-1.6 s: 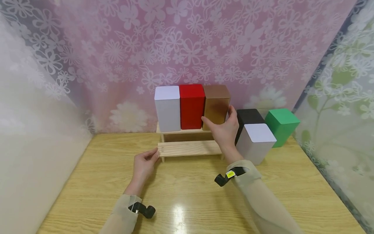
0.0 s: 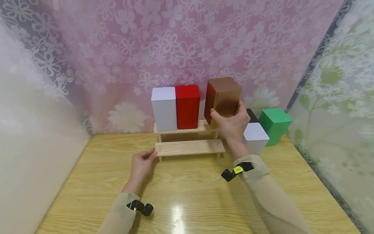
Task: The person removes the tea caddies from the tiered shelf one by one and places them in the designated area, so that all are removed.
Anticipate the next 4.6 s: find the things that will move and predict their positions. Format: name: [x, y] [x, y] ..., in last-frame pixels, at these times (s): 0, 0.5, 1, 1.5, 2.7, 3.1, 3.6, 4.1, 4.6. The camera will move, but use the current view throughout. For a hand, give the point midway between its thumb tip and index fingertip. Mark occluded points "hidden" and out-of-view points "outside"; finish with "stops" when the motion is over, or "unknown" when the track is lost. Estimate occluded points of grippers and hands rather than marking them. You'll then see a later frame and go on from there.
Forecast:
gold tea caddy: [223, 101] [241, 94] [264, 97] [289, 104] [299, 145] [292, 153] [292, 150] [290, 146] [288, 142]
right hand: [225, 103] [242, 97] [264, 100] [288, 107] [299, 148] [294, 154] [294, 154] [292, 151] [288, 147]

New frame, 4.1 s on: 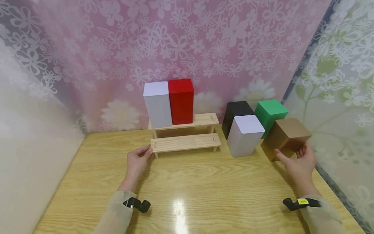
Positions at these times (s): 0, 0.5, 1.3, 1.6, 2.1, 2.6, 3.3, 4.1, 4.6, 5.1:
gold tea caddy: [285, 138] [283, 135] [281, 132] [280, 132] stops
right hand: [289, 143] [285, 139] [282, 137] [281, 138] [295, 134] [301, 129] [256, 116] [208, 107] [191, 101] [185, 99]

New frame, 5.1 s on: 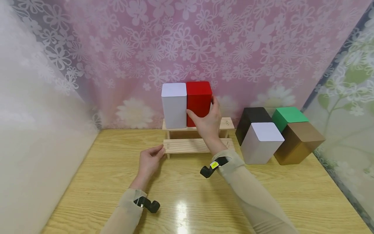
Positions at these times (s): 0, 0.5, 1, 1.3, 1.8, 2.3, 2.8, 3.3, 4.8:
red tea caddy: [199, 103] [199, 103] [199, 102] [200, 101] [203, 102] [209, 102] [220, 100] [242, 100] [342, 131]
right hand: [203, 102] [205, 101] [204, 101] [204, 103] [206, 105] [212, 103] [224, 102] [245, 102] [340, 135]

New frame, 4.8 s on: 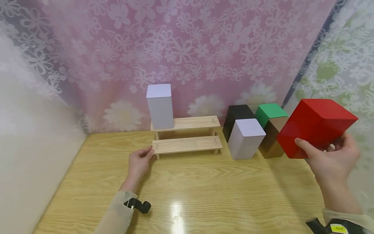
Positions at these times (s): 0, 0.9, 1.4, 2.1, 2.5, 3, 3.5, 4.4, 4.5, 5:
red tea caddy: [316, 127] [302, 158] [299, 160] [296, 156] [293, 154] stops
right hand: [314, 131] [304, 161] [303, 165] [299, 160] [298, 158] [298, 158] [315, 153] [260, 126] [253, 124] [223, 118]

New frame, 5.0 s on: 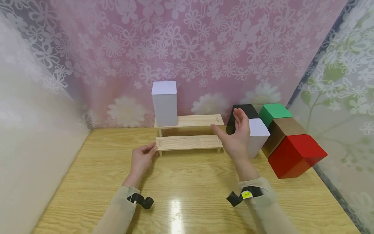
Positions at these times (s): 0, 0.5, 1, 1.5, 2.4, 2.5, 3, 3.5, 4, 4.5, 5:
white tea caddy: [165, 103] [165, 103] [165, 103] [165, 102] [172, 102] [174, 102] [190, 106] [209, 108] [232, 116] [251, 123] [260, 132]
right hand: [228, 116] [204, 112] [183, 105] [169, 102] [175, 100] [177, 100] [192, 104] [212, 107] [236, 113] [255, 120] [266, 131]

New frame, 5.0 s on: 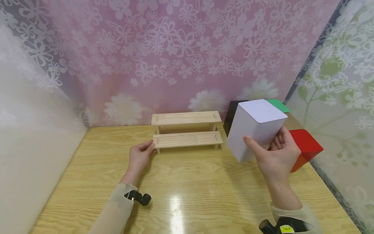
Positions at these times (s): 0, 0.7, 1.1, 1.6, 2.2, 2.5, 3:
white tea caddy: [256, 129] [267, 149] [264, 158] [261, 159] [258, 154] [257, 153] [256, 152]
right hand: [262, 127] [273, 148] [272, 157] [267, 161] [264, 158] [263, 157] [262, 155]

